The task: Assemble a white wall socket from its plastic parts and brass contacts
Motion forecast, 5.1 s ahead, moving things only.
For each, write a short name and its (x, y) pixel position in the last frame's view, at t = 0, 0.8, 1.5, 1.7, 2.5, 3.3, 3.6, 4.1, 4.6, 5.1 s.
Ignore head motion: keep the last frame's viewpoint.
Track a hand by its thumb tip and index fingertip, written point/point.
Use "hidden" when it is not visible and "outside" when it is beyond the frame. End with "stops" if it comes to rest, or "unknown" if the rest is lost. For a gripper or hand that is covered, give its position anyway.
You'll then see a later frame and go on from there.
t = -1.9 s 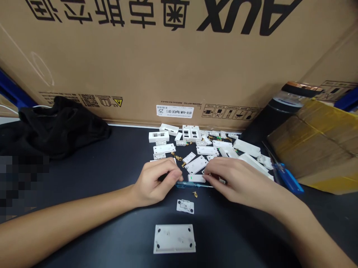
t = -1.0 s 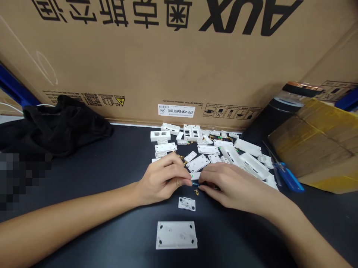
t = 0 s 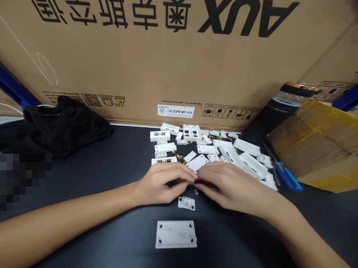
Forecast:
left hand: (188, 180)/(197, 184) (183, 167)/(187, 170) (185, 169)/(183, 172) (185, 170)/(179, 175) (184, 171)/(169, 181) (184, 173)/(175, 179) (176, 194)/(173, 199) (154, 215)/(147, 213) (153, 215)/(153, 209) (154, 213)/(153, 208)
right hand: (200, 184)/(200, 188) (191, 168)/(188, 170) (195, 170)/(192, 178) (194, 171)/(190, 176) (193, 172)/(189, 173) (198, 168)/(195, 172) (199, 154)/(197, 157) (194, 150)/(195, 155) (200, 156)/(210, 166) (203, 159)/(208, 167)

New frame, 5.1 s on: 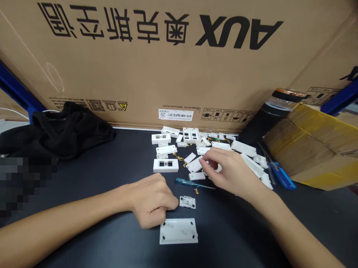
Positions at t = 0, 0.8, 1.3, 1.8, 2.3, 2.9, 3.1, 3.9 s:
small white rocker cover: (190, 158) (190, 158) (190, 158) (190, 158) (190, 158) (193, 147) (193, 147) (188, 151)
left hand: (157, 211)/(158, 206) (180, 206)/(179, 200) (180, 204)/(183, 197) (179, 203)/(182, 197) (179, 202)/(183, 195) (179, 199)/(185, 195) stops
right hand: (202, 160)/(207, 167) (191, 202)/(191, 203) (204, 176)/(208, 182) (198, 171)/(196, 174) (202, 158)/(198, 160) (192, 147)/(193, 150) (193, 147)/(193, 149) (213, 169)/(209, 164)

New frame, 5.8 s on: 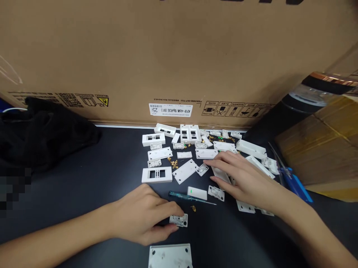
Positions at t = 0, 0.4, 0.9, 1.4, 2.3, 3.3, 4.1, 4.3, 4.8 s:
white socket face frame: (195, 133) (195, 133) (194, 131) (193, 130) (203, 126) (198, 136) stops
white socket face frame: (251, 149) (251, 149) (251, 149) (251, 149) (251, 149) (251, 149) (240, 147) (240, 150) (252, 148)
right hand: (215, 176)/(204, 165) (213, 170)/(203, 163) (194, 142)/(191, 141) (182, 146)/(188, 145) (208, 122)/(209, 129) (217, 159)/(210, 151) (248, 150)/(245, 141) (247, 153)/(243, 150) (231, 168)/(233, 168)

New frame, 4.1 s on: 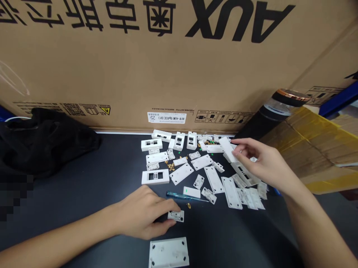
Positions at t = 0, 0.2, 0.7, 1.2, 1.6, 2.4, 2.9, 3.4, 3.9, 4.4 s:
white socket face frame: (229, 150) (229, 152) (238, 150) (238, 150) (238, 150) (238, 150) (238, 150) (239, 150) (240, 150) (246, 143)
right hand: (234, 152)/(232, 145) (232, 155)/(230, 152) (220, 168)/(223, 169) (206, 169)/(204, 169) (230, 164)/(230, 162) (236, 163)/(230, 159) (241, 161)/(237, 161) (240, 158)/(234, 157) (247, 154)/(244, 155) (254, 150)/(250, 149)

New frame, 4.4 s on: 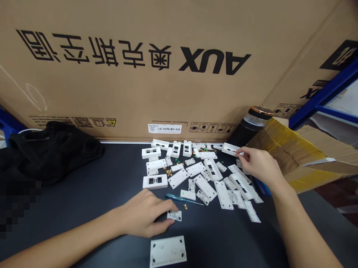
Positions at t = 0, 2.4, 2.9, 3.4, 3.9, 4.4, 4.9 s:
small white socket module: (175, 215) (174, 215) (174, 215) (170, 217) stops
white socket face frame: (232, 150) (224, 157) stops
left hand: (171, 220)/(176, 212) (171, 219)/(175, 212) (172, 219)/(174, 212) (169, 225)/(168, 213) (167, 225)/(166, 214) stops
right hand: (240, 155)/(237, 155) (244, 165)/(240, 166) unknown

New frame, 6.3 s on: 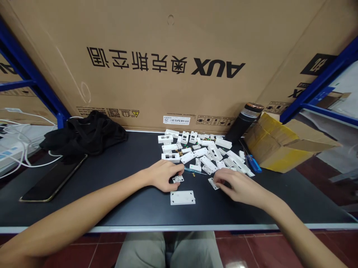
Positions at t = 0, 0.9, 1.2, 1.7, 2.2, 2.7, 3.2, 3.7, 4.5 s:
large white socket back plate: (182, 198) (178, 193) (178, 194) (177, 192) (177, 192) (173, 180) (162, 181) stops
small white socket module: (178, 179) (179, 171) (182, 168) stops
small white socket module: (214, 183) (204, 191) (199, 192) (199, 192) (199, 192) (199, 192) (198, 188) (206, 192) (205, 196)
small white socket module: hidden hidden hidden hidden hidden (193, 205) (189, 201) (186, 194) (182, 189)
left hand: (177, 183)/(179, 177) (179, 193)/(181, 185) (182, 192)/(186, 182) unknown
right hand: (219, 182)/(218, 187) (210, 195)/(207, 191) (218, 180)/(215, 177) (228, 161)/(230, 164) (228, 157)/(228, 159) (195, 209)/(196, 210) (202, 191)/(198, 187) (211, 193)/(208, 194) (209, 188)/(204, 180)

